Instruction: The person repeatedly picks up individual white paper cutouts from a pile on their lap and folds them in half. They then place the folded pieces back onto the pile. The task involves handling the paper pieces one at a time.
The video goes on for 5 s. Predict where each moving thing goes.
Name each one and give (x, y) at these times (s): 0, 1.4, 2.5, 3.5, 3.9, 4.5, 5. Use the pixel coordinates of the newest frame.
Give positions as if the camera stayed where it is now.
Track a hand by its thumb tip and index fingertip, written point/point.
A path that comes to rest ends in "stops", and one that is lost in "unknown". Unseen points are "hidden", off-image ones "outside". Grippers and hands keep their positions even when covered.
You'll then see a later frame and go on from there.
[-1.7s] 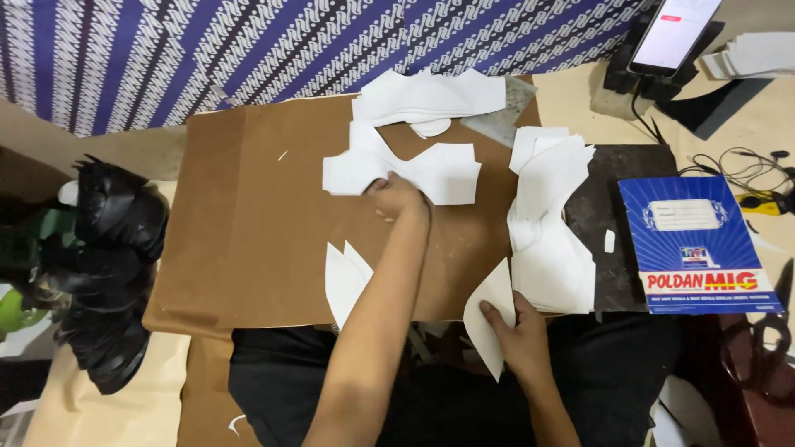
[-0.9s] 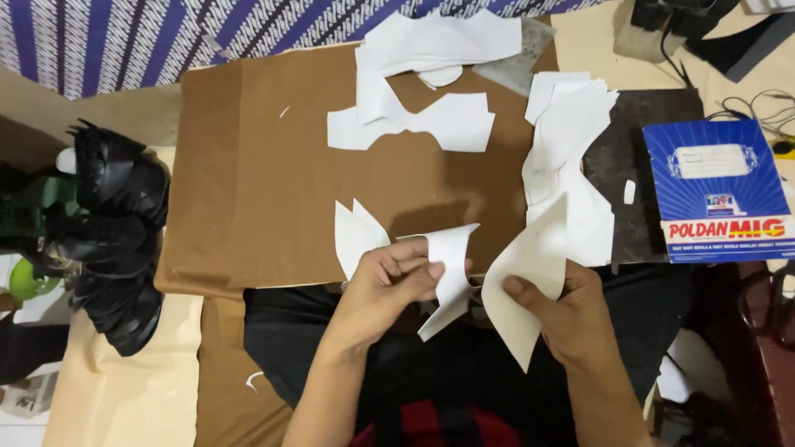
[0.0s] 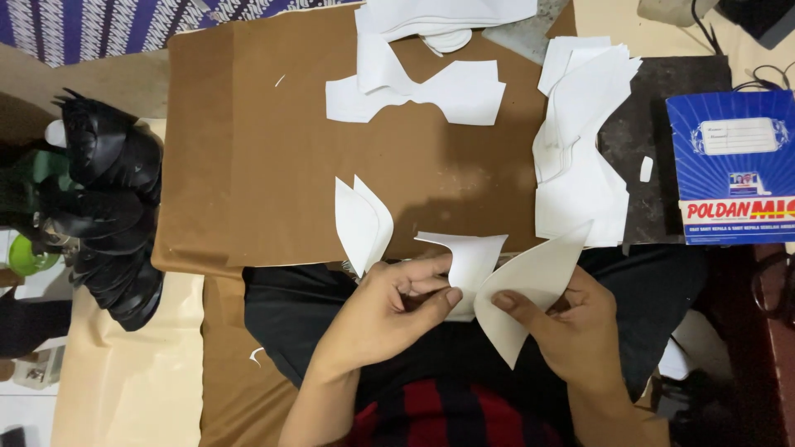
white leaf-shaped cutout: (529, 288) (531, 311) (499, 318) (491, 317) (485, 326) (487, 323) (470, 330)
white wing-shaped cutout: (467, 267) (472, 273) (476, 259) (473, 264) (465, 267) (468, 271) (469, 283)
left hand: (458, 293)/(428, 307) (462, 317)/(467, 294) (460, 318)/(459, 306) (474, 316)/(462, 315) (476, 319)/(437, 329) (473, 315)/(462, 314) (468, 314)/(462, 301)
right hand: (499, 296)/(513, 264) (492, 316)/(490, 305) (493, 316)/(493, 304) (490, 317)/(507, 332) (485, 323)/(496, 334) (484, 327)/(500, 337) (477, 315)/(499, 327)

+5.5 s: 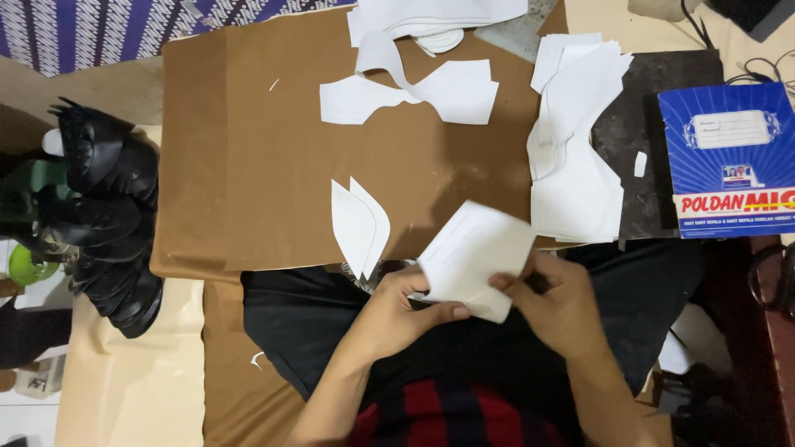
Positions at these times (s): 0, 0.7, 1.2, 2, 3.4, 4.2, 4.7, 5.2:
white leaf-shaped cutout: (489, 302) (472, 297) (485, 273) (478, 260) (455, 254) (454, 252) (454, 247) (462, 249)
white wing-shaped cutout: (475, 258) (462, 262) (459, 284) (460, 271) (447, 277) (446, 267) (442, 261) (446, 261)
left hand: (466, 310)/(466, 288) (452, 272)/(437, 285) (443, 256)/(432, 289) (450, 261)/(428, 296) (433, 250)/(428, 254) (464, 258)/(454, 242) (440, 249)/(438, 251) (438, 263)/(434, 267)
right hand: (496, 278)/(511, 288) (448, 281)/(461, 249) (460, 266)/(465, 237) (468, 261)/(480, 235) (465, 285)/(477, 239) (468, 267)/(481, 276) (453, 281)/(470, 281) (448, 293)/(458, 278)

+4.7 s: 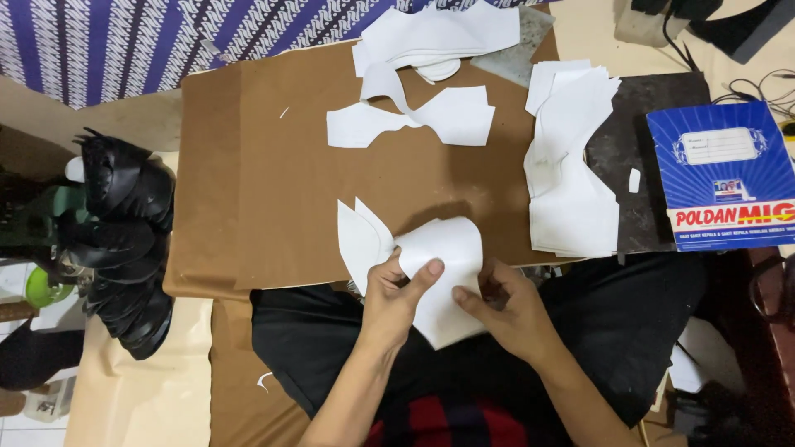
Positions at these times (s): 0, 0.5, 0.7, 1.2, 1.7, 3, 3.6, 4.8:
white leaf-shaped cutout: (455, 262) (463, 265) (469, 272) (482, 273) (474, 293) (486, 285) (458, 270) (478, 290)
white wing-shaped cutout: (443, 276) (448, 276) (449, 272) (470, 263) (481, 260) (485, 254) (447, 263) (475, 257)
left hand: (441, 264)/(440, 267) (440, 278)/(437, 282) (436, 261)/(440, 269) (454, 285)/(443, 300) (449, 299)/(435, 301) (465, 294)/(451, 301) (458, 269)/(451, 272) (458, 293)/(454, 291)
right hand: (454, 295)/(472, 296) (450, 307)/(460, 293) (450, 301)/(454, 290) (458, 291)/(461, 265) (478, 288)/(485, 276) (471, 256)/(487, 236) (444, 276)/(450, 256) (474, 271)/(477, 257)

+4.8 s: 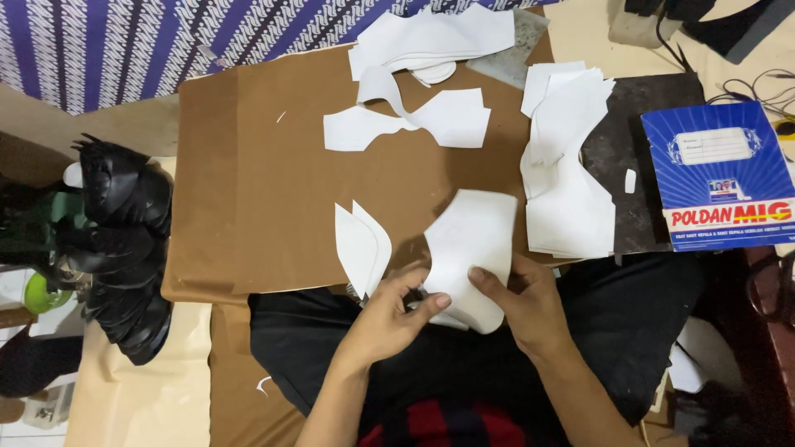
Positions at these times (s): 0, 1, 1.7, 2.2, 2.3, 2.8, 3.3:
white leaf-shaped cutout: (473, 292) (458, 276) (481, 286) (486, 268) (486, 267) (474, 257) (468, 244)
white wing-shaped cutout: (470, 258) (448, 246) (482, 246) (470, 274) (469, 282) (462, 243) (455, 229)
left hand: (454, 294)/(450, 293) (456, 291)/(458, 279) (463, 289)/(447, 293) (451, 296)/(445, 297) (462, 301)/(461, 288) (472, 258)/(456, 225) (413, 221)/(440, 201)
right hand: (470, 272)/(472, 259) (472, 263)/(482, 248) (477, 252)/(480, 249) (460, 259)/(465, 250) (464, 254)/(469, 243) (498, 231)/(496, 213) (521, 220)/(503, 201)

